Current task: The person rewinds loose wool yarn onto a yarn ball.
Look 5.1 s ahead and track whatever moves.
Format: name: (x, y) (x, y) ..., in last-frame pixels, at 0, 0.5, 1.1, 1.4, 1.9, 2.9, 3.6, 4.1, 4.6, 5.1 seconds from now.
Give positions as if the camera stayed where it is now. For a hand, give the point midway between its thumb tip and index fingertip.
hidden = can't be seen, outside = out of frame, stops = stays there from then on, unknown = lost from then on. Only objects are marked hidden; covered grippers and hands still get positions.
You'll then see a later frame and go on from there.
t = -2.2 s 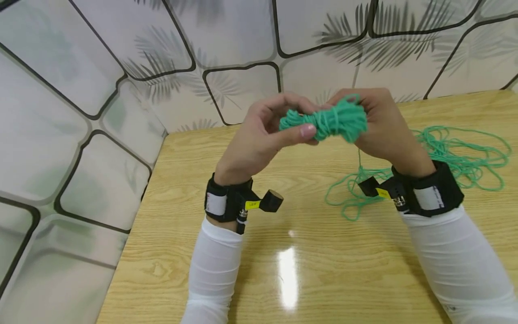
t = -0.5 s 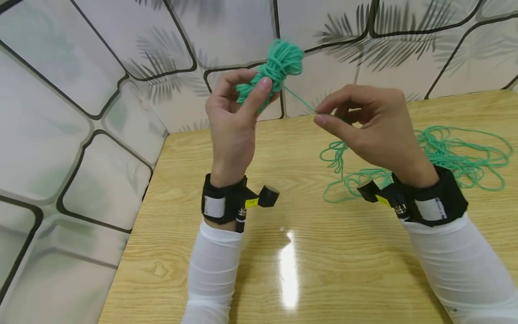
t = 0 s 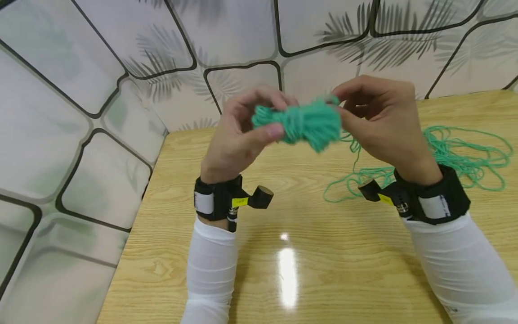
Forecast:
green yarn ball: (298, 123) (308, 147) (280, 110) (317, 132) (272, 92) (152, 89) (107, 104) (170, 76) (303, 87) (298, 114)
loose green yarn: (451, 159) (450, 159) (453, 157) (451, 158) (446, 158) (430, 159) (430, 161) (429, 158) (444, 158) (451, 157)
left hand: (287, 119) (308, 139) (288, 105) (310, 129) (267, 95) (152, 90) (104, 108) (166, 81) (290, 91) (301, 105)
right hand: (328, 109) (338, 99) (322, 128) (325, 118) (317, 130) (401, 90) (484, 60) (438, 83) (313, 117) (331, 110)

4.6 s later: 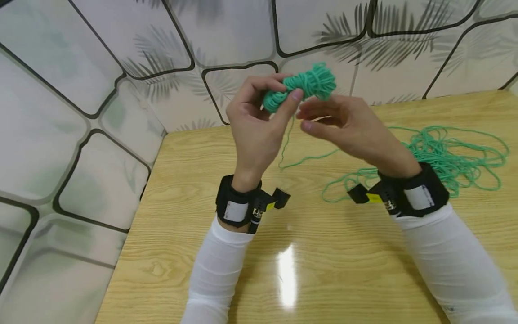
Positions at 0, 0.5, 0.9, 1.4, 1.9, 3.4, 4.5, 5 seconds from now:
green yarn ball: (299, 88) (295, 116) (317, 128) (283, 113) (279, 100) (313, 135) (307, 115) (302, 91)
left hand: (287, 92) (298, 106) (301, 128) (292, 116) (287, 108) (309, 130) (311, 113) (299, 97)
right hand: (310, 117) (328, 111) (316, 123) (325, 119) (316, 128) (317, 125) (321, 124) (314, 131)

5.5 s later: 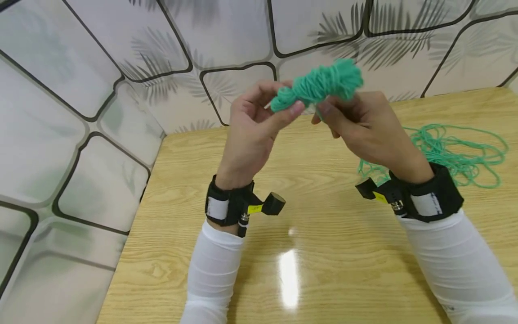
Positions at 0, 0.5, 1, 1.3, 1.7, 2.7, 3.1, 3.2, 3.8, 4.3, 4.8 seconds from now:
green yarn ball: (318, 86) (314, 121) (314, 147) (291, 128) (308, 83) (310, 147) (267, 89) (299, 131) (312, 154) (288, 121) (264, 84)
loose green yarn: (442, 156) (441, 156) (442, 155) (445, 155) (449, 154) (449, 153) (445, 152) (447, 154) (452, 154) (454, 152) (459, 152)
left hand: (296, 106) (290, 117) (293, 131) (295, 128) (288, 103) (296, 137) (274, 96) (296, 123) (301, 140) (288, 114) (263, 92)
right hand: (321, 115) (319, 120) (318, 122) (320, 123) (326, 114) (328, 104) (321, 112) (328, 107) (328, 107) (328, 110) (330, 112)

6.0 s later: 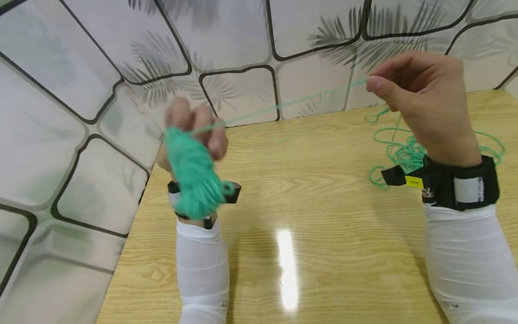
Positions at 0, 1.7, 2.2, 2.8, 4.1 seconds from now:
green yarn ball: (194, 173) (309, 178) (321, 167) (197, 77) (285, 216)
loose green yarn: (417, 155) (414, 157) (430, 159) (407, 159) (423, 160)
left hand: (185, 138) (291, 141) (310, 151) (185, 90) (286, 192)
right hand: (374, 83) (363, 95) (334, 116) (351, 103) outside

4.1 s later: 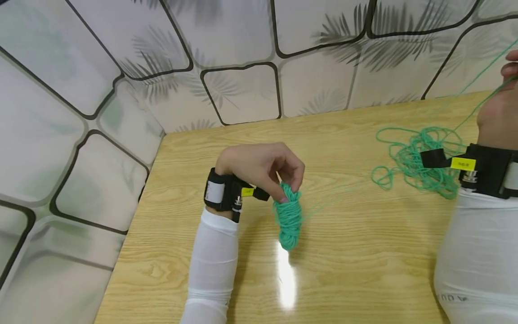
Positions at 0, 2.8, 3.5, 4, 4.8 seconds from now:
green yarn ball: (288, 216) (296, 83) (323, 150) (305, 128) (326, 166)
loose green yarn: (427, 160) (444, 156) (450, 157) (449, 156) (454, 155)
left hand: (290, 192) (273, 92) (305, 130) (304, 124) (308, 144)
right hand: outside (322, 159) (331, 114) (324, 118) (330, 112)

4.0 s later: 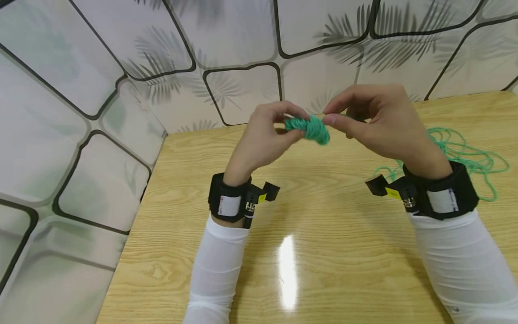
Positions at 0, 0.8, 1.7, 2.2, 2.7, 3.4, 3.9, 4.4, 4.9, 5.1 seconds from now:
green yarn ball: (308, 129) (329, 167) (302, 94) (315, 98) (337, 163) (337, 176) (306, 143) (293, 105) (306, 92) (304, 115)
loose green yarn: (454, 157) (459, 156) (462, 156) (457, 155) (451, 155) (458, 155) (460, 155) (460, 152) (465, 151) (464, 152)
left hand: (307, 125) (311, 145) (288, 101) (285, 101) (310, 138) (312, 145) (297, 129) (287, 107) (287, 96) (302, 111)
right hand: (328, 119) (334, 113) (326, 124) (326, 119) (328, 108) (331, 112) (332, 111) (325, 119) (327, 121) (326, 124)

